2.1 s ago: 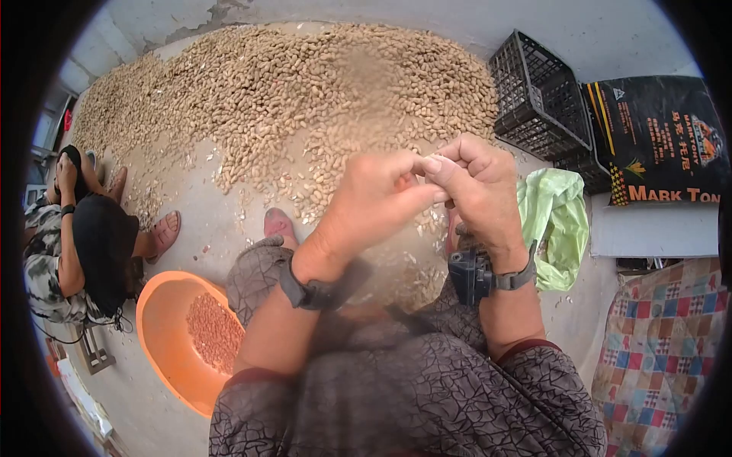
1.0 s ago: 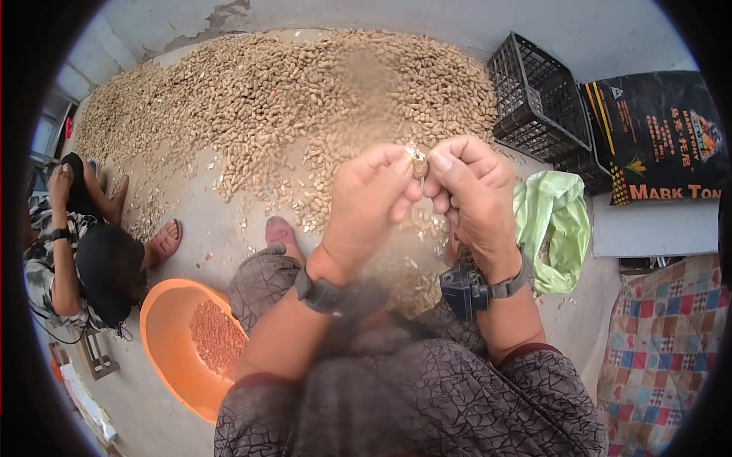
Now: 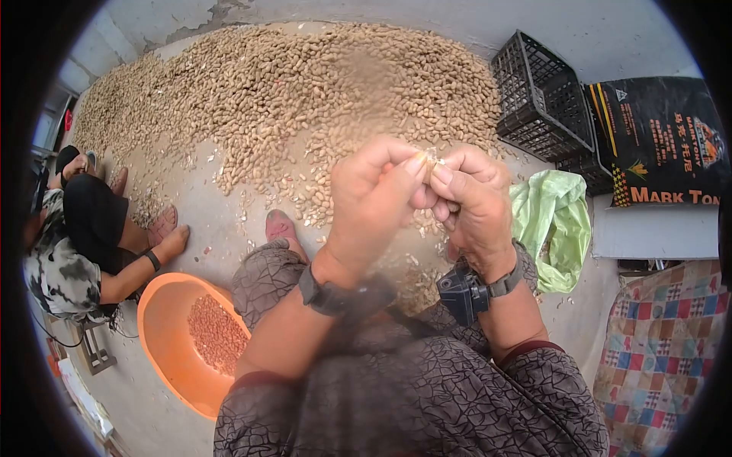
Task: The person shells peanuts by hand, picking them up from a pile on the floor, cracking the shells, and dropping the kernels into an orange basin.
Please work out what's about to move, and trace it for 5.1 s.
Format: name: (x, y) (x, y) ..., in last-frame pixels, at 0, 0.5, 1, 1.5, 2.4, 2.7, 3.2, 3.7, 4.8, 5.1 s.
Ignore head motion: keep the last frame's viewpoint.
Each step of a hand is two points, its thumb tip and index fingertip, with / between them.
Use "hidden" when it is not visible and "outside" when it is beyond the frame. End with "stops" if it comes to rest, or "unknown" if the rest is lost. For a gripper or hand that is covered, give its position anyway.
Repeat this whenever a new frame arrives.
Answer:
tan peanut pod: (428, 166) (418, 151) (414, 145) (435, 160) (436, 181) (453, 172) hidden hidden hidden hidden
tan peanut pod: hidden hidden hidden hidden hidden hidden hidden (425, 165) (431, 187) (425, 182)
left hand: (416, 162)/(425, 167) (404, 145)/(417, 149) (408, 146)/(425, 149) (424, 159)/(435, 176) (427, 186)/(440, 183) (415, 175)/(432, 176) (435, 180)/(447, 183) (416, 162)/(428, 161) (179, 295)/(187, 312) (165, 268)/(173, 260)
right hand: (438, 171)/(431, 179) (433, 156)/(428, 165) (434, 153)/(430, 161) (443, 172)/(431, 166) (438, 187)/(426, 181) (453, 179)/(444, 178) (456, 158)/(432, 190) (464, 143)/(430, 164) (444, 175)/(432, 173) (433, 183)/(425, 174)

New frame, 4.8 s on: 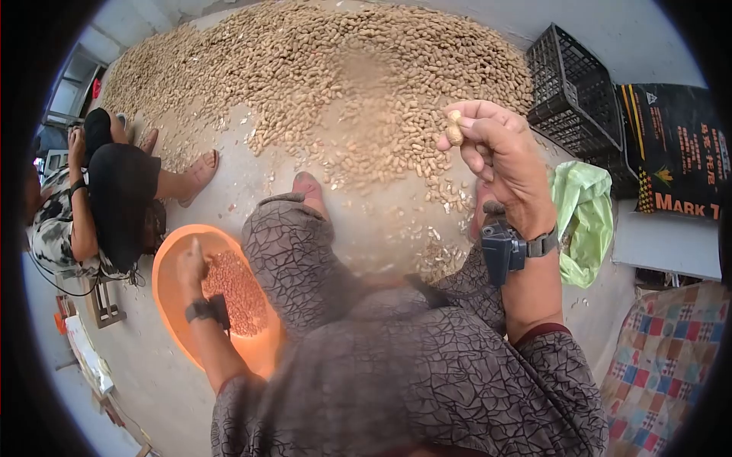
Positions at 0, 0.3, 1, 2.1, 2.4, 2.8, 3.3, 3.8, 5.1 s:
tan peanut pod: (454, 129) (447, 118) (497, 97) (498, 103) (492, 93) (493, 93) (473, 94) (474, 82) (457, 94)
left hand: (198, 242)/(203, 260) (187, 206)/(197, 201) (484, 104)/(491, 108) (500, 127)/(512, 109) (491, 119)/(499, 116) (481, 114)/(499, 88) (463, 96)/(478, 106) (476, 88)/(486, 84) (445, 86)/(452, 99)
right hand: (467, 118)/(456, 116) (454, 117)/(448, 113) (503, 103)/(499, 94) (491, 98)/(476, 91) (485, 89)/(471, 88) (479, 96)/(469, 92) (455, 95)/(454, 93) (488, 82)/(477, 97) (458, 110)/(463, 109)

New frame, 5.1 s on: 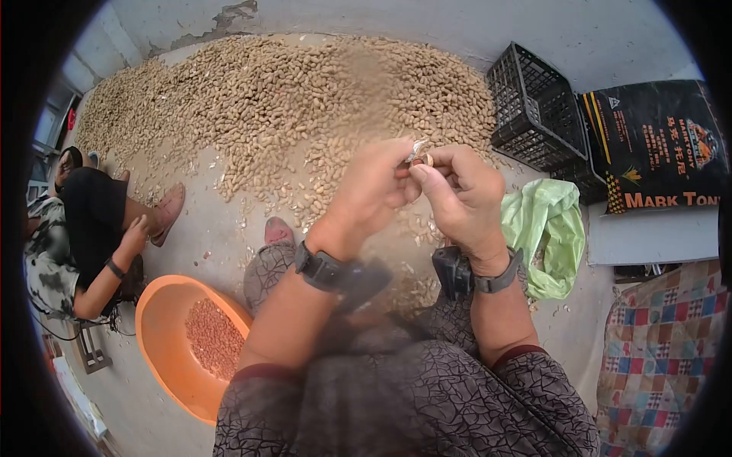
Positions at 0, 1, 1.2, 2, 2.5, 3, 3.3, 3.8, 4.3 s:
tan peanut pod: (420, 153) (422, 169) (425, 168) (422, 180) hidden hidden hidden hidden hidden
tan peanut pod: hidden hidden hidden hidden hidden (443, 196) (420, 164) (416, 169) (440, 168)
left hand: (408, 144)/(415, 157) (425, 184)/(430, 193) (431, 184)/(432, 198) (411, 188)/(428, 190) (405, 181)/(423, 180) (436, 192)/(440, 195) (405, 160)/(416, 162) (409, 165)/(426, 166) (433, 181)/(452, 167)
right hand: (422, 171)/(426, 168) (424, 183)/(422, 166) (424, 181)/(425, 167) (433, 175)/(437, 172) (431, 171)/(428, 199) (441, 150)/(418, 181) (446, 162)/(433, 174) (426, 172)/(422, 165) (430, 176)/(417, 172)

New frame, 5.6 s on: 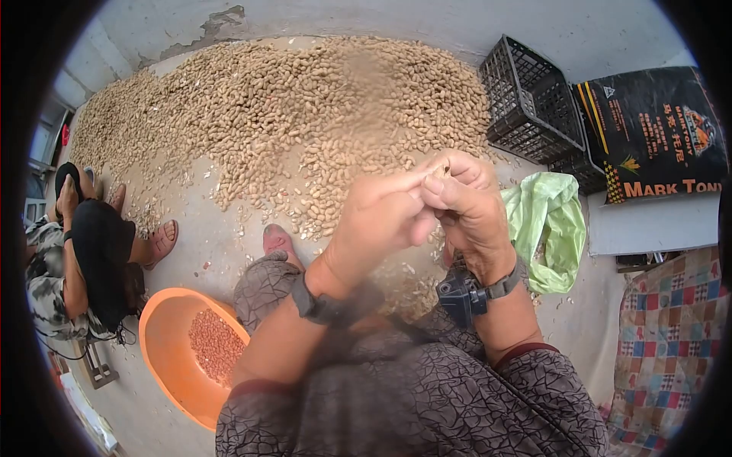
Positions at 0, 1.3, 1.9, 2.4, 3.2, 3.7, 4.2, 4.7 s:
tan peanut pod: (440, 173) (406, 163) (403, 170) (410, 170) (423, 177) hidden hidden hidden
left hand: (415, 196)/(447, 194) (390, 155)/(410, 161) (392, 151)/(405, 174) (402, 179)/(412, 184) (399, 190)/(413, 192) (408, 182)/(420, 184) (432, 214)/(432, 211) (405, 158)/(425, 171)
right hand: (429, 179)/(425, 184) (410, 171)/(409, 181) (406, 176)/(410, 186) (426, 165)/(425, 168) (443, 168)/(437, 171) (440, 156)/(419, 192) (441, 151)/(400, 184) (423, 177)/(415, 173)

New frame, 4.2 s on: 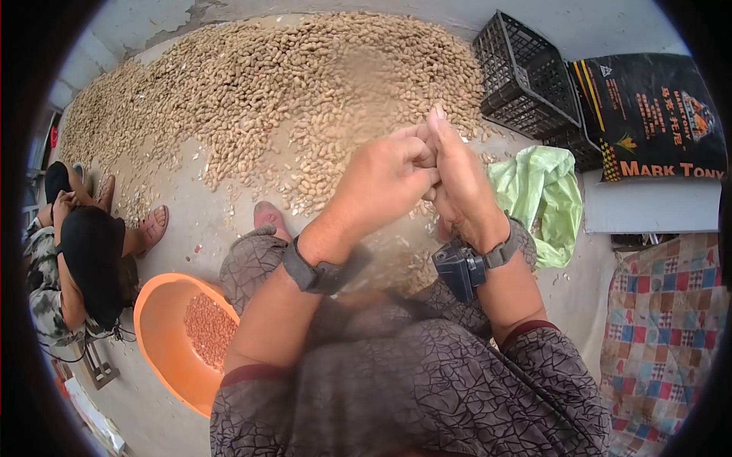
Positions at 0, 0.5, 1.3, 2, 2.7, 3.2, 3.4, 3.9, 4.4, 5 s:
tan peanut pod: hidden (412, 138) (422, 140) (428, 136) (435, 132) (415, 119) (418, 117) (403, 127) (394, 134) (405, 127)
left hand: (432, 174)/(431, 172) (404, 112)/(424, 127) (427, 145)/(435, 132) (446, 158)/(456, 155) (421, 145)/(447, 129) (402, 117)/(417, 108) (409, 116)/(427, 108) (390, 118)/(411, 119) (375, 106)/(400, 122) (401, 124)/(407, 137)
right hand: (440, 108)/(398, 143) (424, 130)/(414, 128) (425, 138)/(414, 129) (435, 133)/(416, 140) (429, 136)/(411, 136) (426, 121)/(426, 136) (422, 119)/(419, 135) (414, 116)/(414, 132) (405, 129)/(404, 138) (423, 124)/(417, 133)

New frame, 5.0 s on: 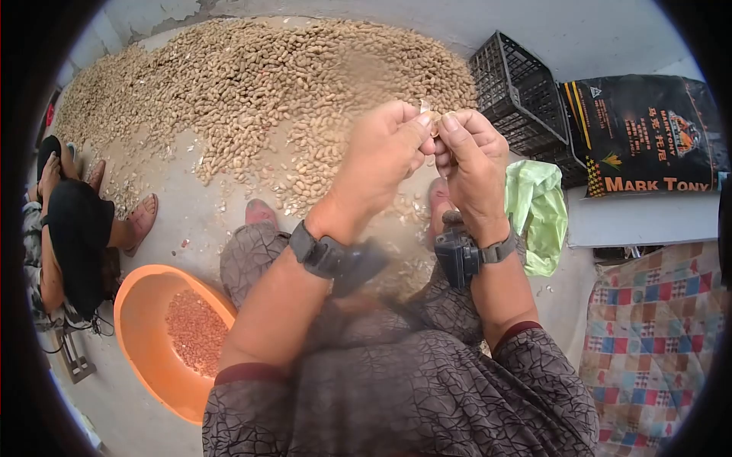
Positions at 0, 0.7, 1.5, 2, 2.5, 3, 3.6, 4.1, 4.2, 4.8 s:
tan peanut pod: (431, 121) (423, 155) (428, 183) (417, 196) (419, 197) hidden hidden hidden hidden hidden
left hand: (429, 117)/(432, 130) (428, 132)/(432, 156) (432, 198)/(436, 210) (412, 199)/(411, 213) (418, 199)/(417, 211) (414, 197)/(413, 210) (336, 140)/(334, 166) (246, 156)/(231, 150) (234, 164)/(225, 158) (325, 156)/(355, 147)
right hand: (447, 120)/(440, 128) (432, 149)/(436, 155) (439, 169)/(434, 180) (426, 190)/(422, 190) (426, 187)/(422, 194) (439, 174)/(431, 175) (421, 217)/(421, 220) (410, 217)/(417, 216) (411, 217)/(417, 217) (428, 205)/(426, 207)

